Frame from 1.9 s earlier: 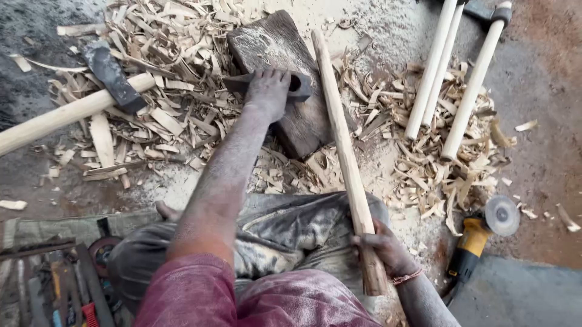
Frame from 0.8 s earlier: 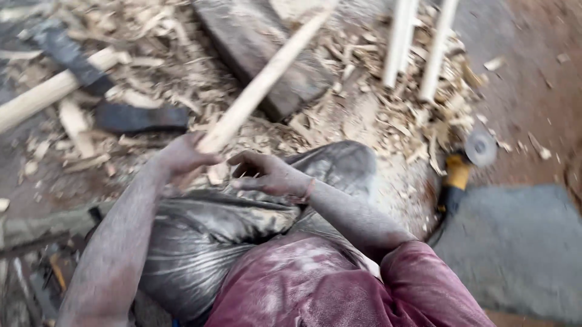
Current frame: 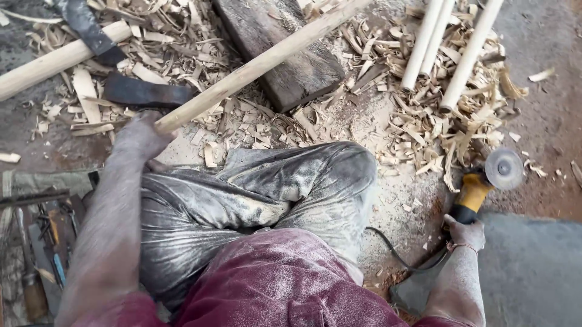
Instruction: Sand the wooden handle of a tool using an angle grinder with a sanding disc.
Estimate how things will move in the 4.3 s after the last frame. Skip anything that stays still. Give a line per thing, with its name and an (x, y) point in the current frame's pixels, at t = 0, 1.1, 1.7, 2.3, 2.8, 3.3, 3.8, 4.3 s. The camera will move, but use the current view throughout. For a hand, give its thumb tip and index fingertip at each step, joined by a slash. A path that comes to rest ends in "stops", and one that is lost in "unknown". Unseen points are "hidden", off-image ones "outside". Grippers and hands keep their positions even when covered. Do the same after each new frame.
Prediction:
rough wooden handle: (255, 68) (195, 165) (195, 165) (195, 165) (195, 165) (235, 121) (229, 135) (187, 151)
yellow and black angle grinder: (474, 193) (380, 241) (224, 186) (248, 210) (334, 196) (326, 218) (206, 210) (237, 170)
left hand: (175, 135)/(156, 122) (373, 192)/(383, 183) (293, 133)/(325, 116) (317, 160)/(343, 135) (302, 168)/(291, 154) (179, 167)/(158, 148) (176, 178)/(171, 161) (166, 188)/(161, 164)
right hand: (446, 217)/(471, 219) (376, 267)/(394, 223) (313, 200)/(325, 164) (384, 159)/(376, 131) (366, 160)/(364, 129) (349, 183)/(356, 144) (263, 189)/(266, 146) (284, 161)/(289, 118)

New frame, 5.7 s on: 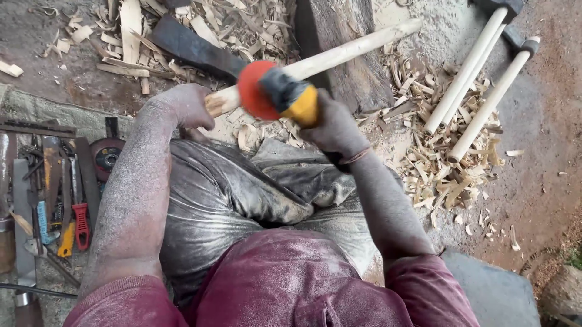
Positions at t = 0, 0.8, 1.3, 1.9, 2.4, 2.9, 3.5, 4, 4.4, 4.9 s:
rough wooden handle: (296, 72) (300, 75) (295, 73) (290, 82) (283, 82) (284, 81) (289, 77) (290, 73) (282, 76) (286, 82)
yellow and black angle grinder: (305, 109) (379, 96) (353, 95) (327, 108) (344, 101) (341, 98) (352, 90) (304, 109) (324, 101) (372, 90)
left hand: (208, 129)/(207, 112) (214, 133)/(218, 105) (211, 124)/(201, 97) (211, 134)/(202, 107) (206, 132)/(201, 108) (205, 135)/(201, 109) (205, 137)/(203, 113) (204, 136)/(204, 111) (209, 138)/(206, 112) (207, 138)/(212, 107)
right hand: (302, 135)/(311, 99) (363, 118)/(378, 93) (345, 116)/(356, 89) (319, 127)/(331, 92) (336, 125)/(343, 90) (332, 122)/(345, 89) (340, 110)/(351, 84) (302, 138)/(309, 104) (320, 128)/(331, 89) (359, 115)/(373, 90)

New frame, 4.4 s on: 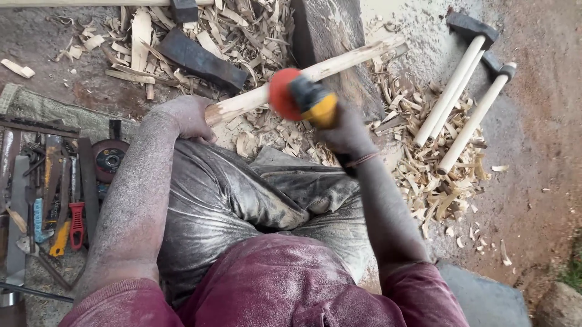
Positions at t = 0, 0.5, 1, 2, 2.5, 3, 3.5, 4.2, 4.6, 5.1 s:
yellow and black angle grinder: (322, 112) (366, 102) (326, 115) (317, 119) (322, 117) (353, 106) (331, 110) (349, 102) (294, 121) (385, 100)
right hand: (317, 136)/(329, 100) (354, 126)/(368, 103) (322, 137)/(331, 105) (313, 143)/(323, 110) (319, 142)/(327, 108) (343, 130)/(351, 103) (324, 135)/(332, 102) (336, 124)/(349, 93) (295, 144)/(300, 113) (375, 124)/(385, 106)

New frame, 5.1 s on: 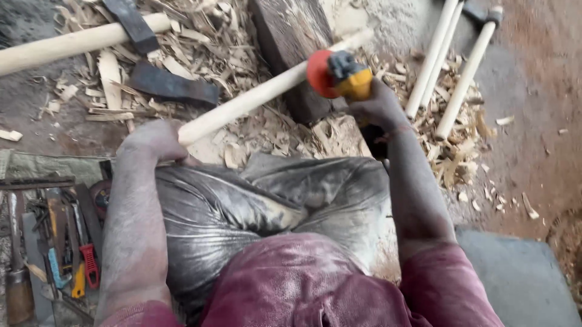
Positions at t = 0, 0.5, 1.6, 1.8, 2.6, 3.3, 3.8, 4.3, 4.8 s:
rough wooden handle: (255, 98) (259, 102) (249, 103) (249, 102) (248, 108) (240, 107) (254, 106) (243, 110) (240, 109)
yellow and black angle grinder: (356, 86) (324, 101) (304, 109) (321, 100) (293, 120) (289, 116) (302, 115) (311, 113) (334, 102)
left hand: (196, 165)/(189, 141) (193, 157)/(190, 140) (195, 162)/(185, 141) (197, 159)/(186, 141) (198, 163)/(191, 140) (197, 160)/(190, 143) (206, 154)/(209, 134) (199, 161)/(195, 135) (198, 156)/(194, 136)
right hand: (350, 112)/(358, 92) (315, 118)/(327, 96) (306, 135)/(312, 98) (312, 122)/(323, 94) (295, 145)/(295, 103) (296, 144)/(296, 109) (311, 138)/(314, 109) (311, 137)/(319, 107) (329, 126)/(338, 93)

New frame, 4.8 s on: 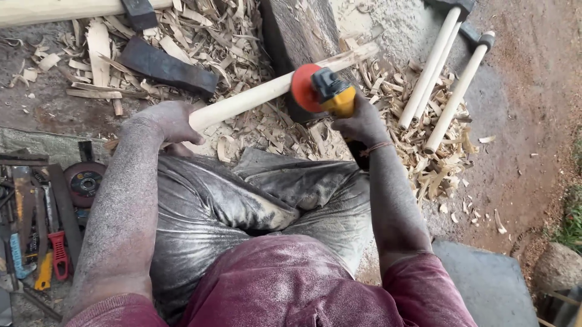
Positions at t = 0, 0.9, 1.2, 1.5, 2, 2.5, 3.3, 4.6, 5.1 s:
rough wooden handle: (246, 100) (240, 99) (241, 98) (240, 98) (238, 99) (237, 98) (233, 104) stops
yellow and black angle grinder: (340, 103) (304, 108) (333, 99) (293, 114) (326, 97) (293, 109) (349, 89) (322, 106) (335, 99)
left hand: (198, 144)/(195, 123) (197, 147)/(186, 124) (202, 144)/(198, 117) (197, 144)/(192, 124) (203, 147)/(198, 118) (201, 143)/(192, 122) (199, 144)/(196, 124) (212, 148)/(198, 127) (208, 145)/(200, 123)
right hand: (333, 126)/(345, 94) (305, 136)/(309, 103) (327, 124)/(338, 93) (294, 140)/(298, 112) (319, 120)/(327, 90) (294, 138)/(300, 98) (341, 114)/(351, 88) (316, 132)/(323, 98) (327, 119)/(338, 95)

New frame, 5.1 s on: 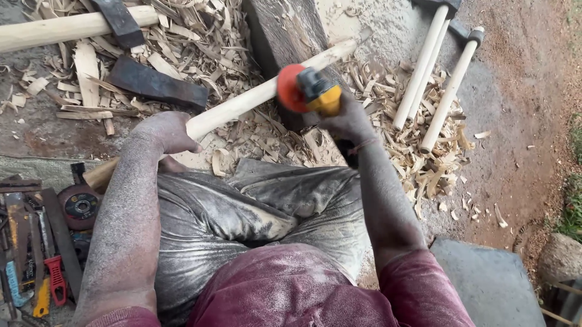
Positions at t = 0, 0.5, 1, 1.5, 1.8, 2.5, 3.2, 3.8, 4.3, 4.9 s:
yellow and black angle grinder: (326, 102) (336, 95) (320, 103) (309, 108) (329, 100) (313, 108) (295, 116) (304, 116) (299, 117) (285, 122)
right hand: (318, 122)/(328, 97) (328, 120)/(337, 94) (312, 129)/(319, 95) (306, 134)/(314, 101) (322, 124)/(330, 95) (311, 135)/(318, 102) (299, 144)/(302, 108) (302, 141)/(305, 103) (299, 141)/(304, 109) (288, 148)/(290, 115)

